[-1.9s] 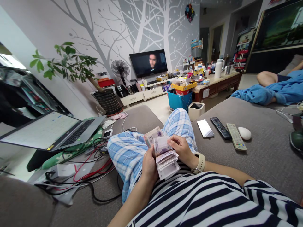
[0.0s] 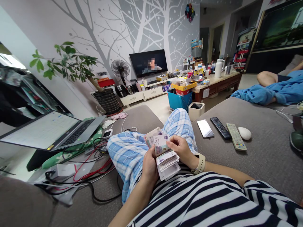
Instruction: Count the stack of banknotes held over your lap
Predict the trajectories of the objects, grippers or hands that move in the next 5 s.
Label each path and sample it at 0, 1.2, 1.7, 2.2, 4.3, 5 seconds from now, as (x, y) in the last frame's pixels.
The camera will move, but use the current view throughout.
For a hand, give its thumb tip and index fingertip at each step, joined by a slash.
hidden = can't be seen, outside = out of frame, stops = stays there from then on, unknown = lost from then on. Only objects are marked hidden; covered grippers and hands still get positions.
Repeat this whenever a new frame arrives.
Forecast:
right hand: (167, 142)/(171, 147) (168, 141)/(169, 146) (165, 144)/(170, 144) (167, 142)/(170, 147) (159, 161)/(161, 134) (165, 142)/(170, 144)

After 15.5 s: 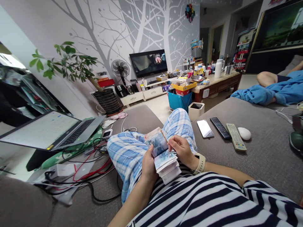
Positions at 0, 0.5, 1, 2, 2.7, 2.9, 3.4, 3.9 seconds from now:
left hand: (154, 144)/(158, 142) (160, 147)/(159, 142) (157, 148)/(160, 147) (156, 148)/(160, 149) (155, 144)/(159, 143) (157, 145)/(159, 144) (160, 146)/(160, 143) (155, 144)/(159, 144)

